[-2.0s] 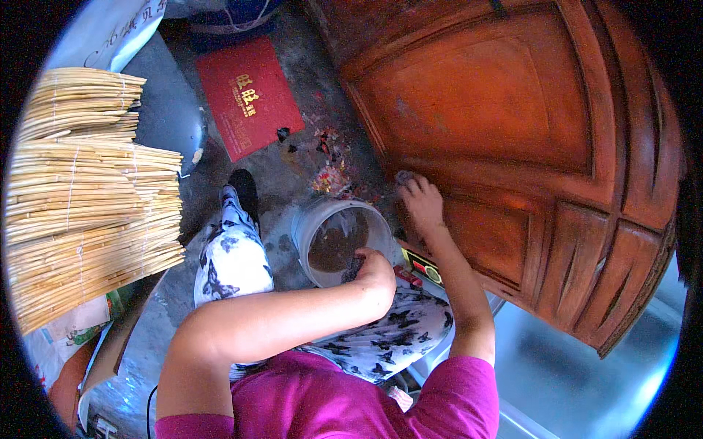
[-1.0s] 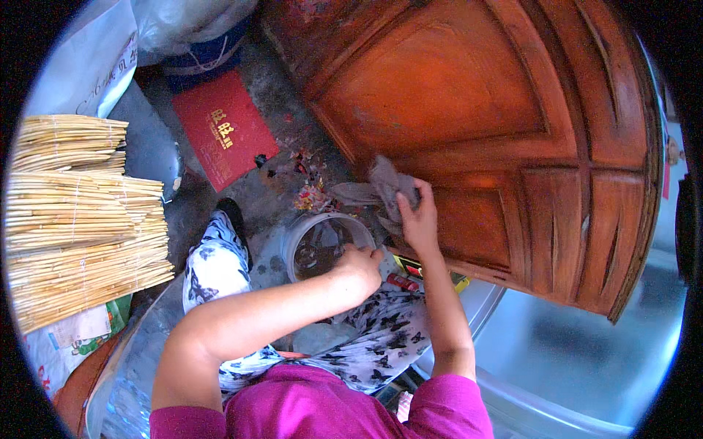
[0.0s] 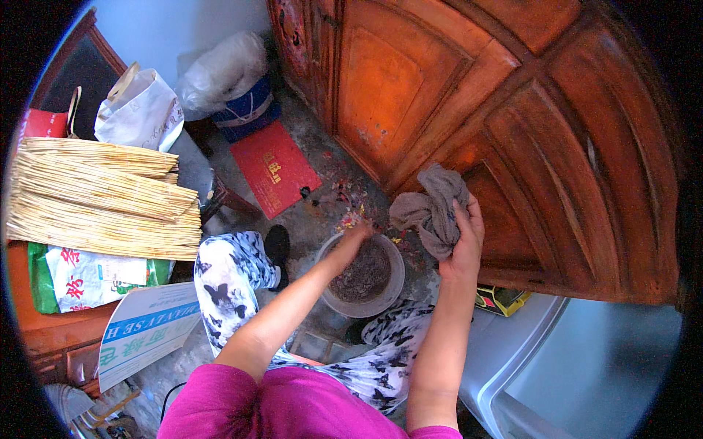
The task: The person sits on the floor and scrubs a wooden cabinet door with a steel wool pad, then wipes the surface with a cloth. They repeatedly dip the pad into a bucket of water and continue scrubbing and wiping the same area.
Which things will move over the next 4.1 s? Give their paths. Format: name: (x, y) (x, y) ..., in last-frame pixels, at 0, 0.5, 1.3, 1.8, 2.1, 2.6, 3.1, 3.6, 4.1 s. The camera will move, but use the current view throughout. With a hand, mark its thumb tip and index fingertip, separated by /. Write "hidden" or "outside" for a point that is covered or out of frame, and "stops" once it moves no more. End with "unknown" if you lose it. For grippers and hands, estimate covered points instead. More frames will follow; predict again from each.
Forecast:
steel wool pad: (368, 230) (375, 139) (380, 136) (375, 146) (382, 143) (370, 136) (365, 140) (370, 136) (375, 132)
grey-brown cloth: (434, 211) (424, 200) (407, 195) (414, 199) (422, 205) (419, 205) (408, 204) (423, 214) (428, 225)
left hand: (368, 230)/(373, 224) (384, 133)/(370, 131) (382, 131)/(373, 129) (377, 140)/(368, 137) (386, 138)/(377, 134) (371, 129)/(364, 127) (366, 131)/(362, 131) (370, 129)/(364, 126) (372, 128)/(368, 127)
right hand: (456, 201)/(456, 187) (443, 189)/(451, 177) (428, 184)/(433, 169) (435, 188)/(436, 171) (445, 197)/(445, 178) (443, 198)/(442, 180) (427, 194)/(428, 177) (446, 205)/(445, 187) (450, 222)/(453, 199)

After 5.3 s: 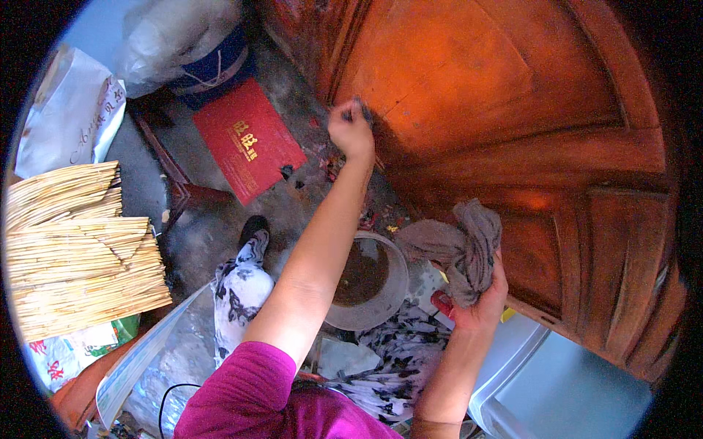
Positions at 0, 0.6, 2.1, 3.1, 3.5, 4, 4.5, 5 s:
steel wool pad: (358, 112) (388, 148) (366, 140) (384, 136) (374, 134) (372, 125) (372, 118) (380, 123)
grey-brown cloth: (461, 249) (466, 241) (454, 245) (455, 243) (455, 242) (454, 242) (452, 242) (448, 236)
left hand: (358, 104)/(354, 104) (387, 139)/(383, 139) (366, 130)/(363, 131) (380, 122)/(377, 123) (375, 125)/(370, 128) (370, 118)/(366, 121) (372, 109)/(367, 111) (380, 112)/(375, 114)
right hand: (491, 250)/(487, 226) (495, 242)/(487, 219) (486, 246)/(475, 230) (488, 242)/(479, 223) (480, 244)/(473, 224) (483, 245)/(474, 225) (484, 242)/(476, 221) (477, 233)/(467, 213)

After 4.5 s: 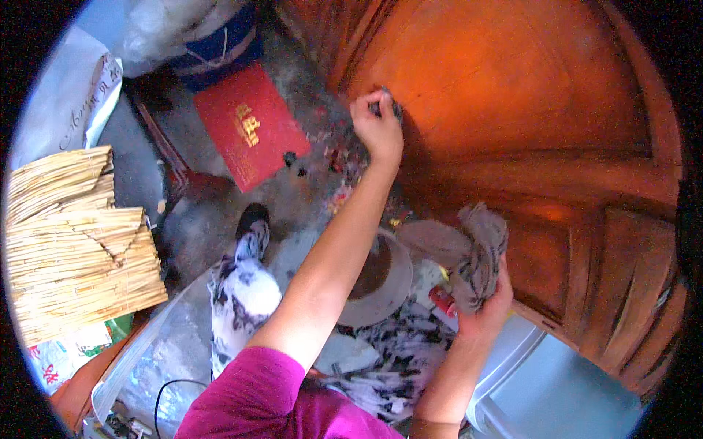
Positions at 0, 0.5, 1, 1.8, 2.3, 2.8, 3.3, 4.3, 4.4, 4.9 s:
steel wool pad: (386, 108) (394, 113) (376, 114) (429, 141) (395, 138) (433, 122) (427, 122) (442, 132) (442, 132) (434, 133)
left hand: (386, 97)/(381, 99) (396, 101)/(390, 103) (374, 99)/(370, 103) (430, 130)/(423, 132) (393, 122)/(388, 125) (438, 113)/(431, 113) (432, 110)/(425, 111) (435, 119)/(423, 116) (437, 118)/(425, 116) (435, 120)/(425, 122)
right hand: (501, 257)/(493, 233) (494, 246)/(485, 223) (491, 244)/(483, 218) (499, 256)/(492, 234) (495, 249)/(488, 223) (496, 247)/(489, 221) (490, 242)/(484, 213) (493, 246)/(489, 220) (493, 247)/(488, 220) (488, 246)/(483, 218)

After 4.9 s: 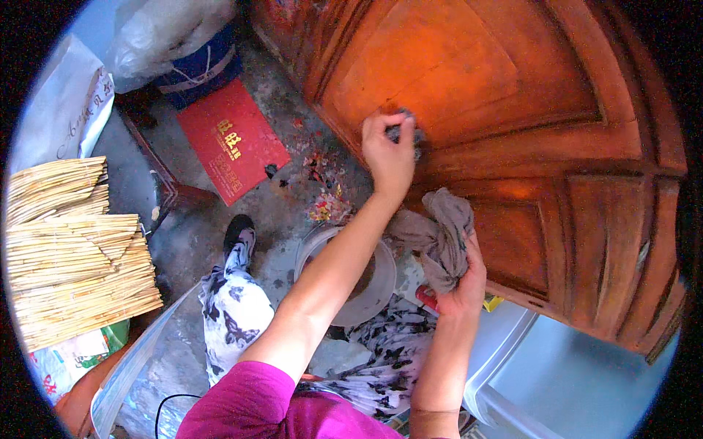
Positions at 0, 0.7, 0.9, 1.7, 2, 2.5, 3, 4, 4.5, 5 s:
steel wool pad: (403, 133) (400, 134) (400, 109) (375, 117) (410, 145) (388, 136) (389, 132) (396, 123) (444, 99) (449, 69)
grey-brown cloth: (439, 237) (439, 236) (441, 238) (434, 237) (441, 239) (447, 244) (434, 238) (444, 238) (450, 244) (456, 246)
left hand: (403, 120)/(395, 124) (407, 125)/(400, 126) (407, 97)/(401, 101) (383, 107)/(379, 112) (416, 136)/(410, 137) (394, 122)/(388, 124) (398, 121)/(391, 123) (394, 102)/(384, 100) (452, 93)/(453, 82) (452, 70)/(447, 65)
right hand: (464, 233)/(457, 208) (463, 232)/(457, 208) (467, 233)/(460, 209) (460, 234)/(453, 209) (465, 235)/(459, 210) (475, 239)/(468, 214) (463, 233)/(456, 208) (468, 233)/(459, 208) (474, 241)/(468, 215) (477, 244)/(474, 220)

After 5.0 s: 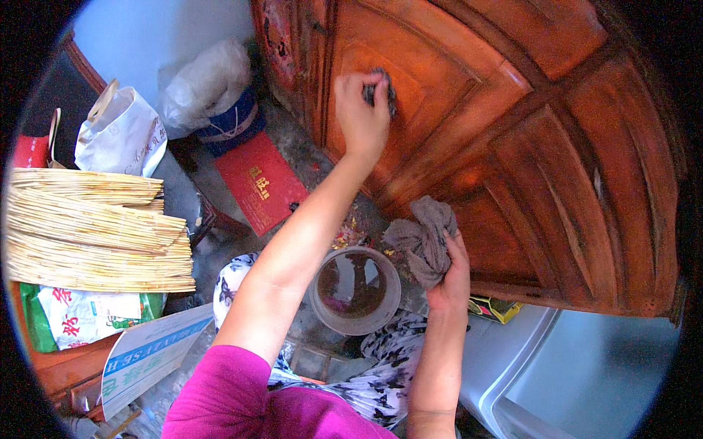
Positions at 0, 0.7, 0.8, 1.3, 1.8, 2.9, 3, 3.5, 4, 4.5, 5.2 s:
steel wool pad: (380, 93) (343, 126) (349, 83) (377, 88) (369, 168) (345, 221) (356, 219) (334, 220) (346, 225) (345, 216) (330, 213)
grey-brown cloth: (425, 238) (420, 237) (423, 238) (419, 238) (423, 227) (376, 180) (383, 194) (337, 120) (345, 161) (345, 165) (319, 113)
left hand: (383, 93)/(377, 90) (342, 111)/(336, 104) (348, 77)/(338, 70) (389, 89)/(379, 76) (372, 159)/(368, 149) (332, 204)/(336, 203) (340, 204)/(345, 202) (336, 203)/(343, 202) (344, 206)/(351, 203) (338, 198)/(344, 196) (329, 194)/(337, 192)
right hand: (443, 232)/(441, 213) (444, 230)/(439, 212) (446, 232)/(441, 213) (441, 229)/(438, 211) (433, 221)/(446, 209) (357, 192)/(358, 180) (360, 201)/(361, 192) (356, 126)/(343, 109) (350, 171)/(336, 162) (343, 177)/(339, 172) (334, 119)/(330, 110)

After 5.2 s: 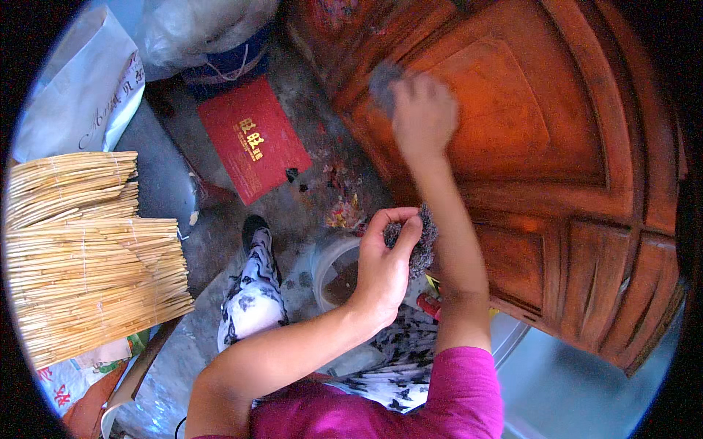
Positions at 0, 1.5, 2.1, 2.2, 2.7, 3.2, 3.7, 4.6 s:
steel wool pad: (413, 240) (457, 290) (429, 253) (422, 248) (425, 249) (419, 229) (444, 253) (353, 165)
grey-brown cloth: (387, 87) (525, 139) (378, 175) (358, 160) (366, 154) (346, 118) (385, 162) (482, 259)
left hand: (420, 220)/(419, 213) (466, 275)/(464, 274) (433, 231)/(435, 231) (424, 220)/(428, 222) (427, 226)/(431, 227) (414, 205)/(419, 206) (445, 236)/(443, 229) (362, 171)/(353, 160)
right hand: (405, 101)/(404, 88) (504, 169)/(526, 158) (381, 183)/(375, 174) (362, 167)/(356, 158) (368, 167)/(365, 157) (352, 137)/(344, 125) (383, 176)/(380, 165) (508, 267)/(507, 242)

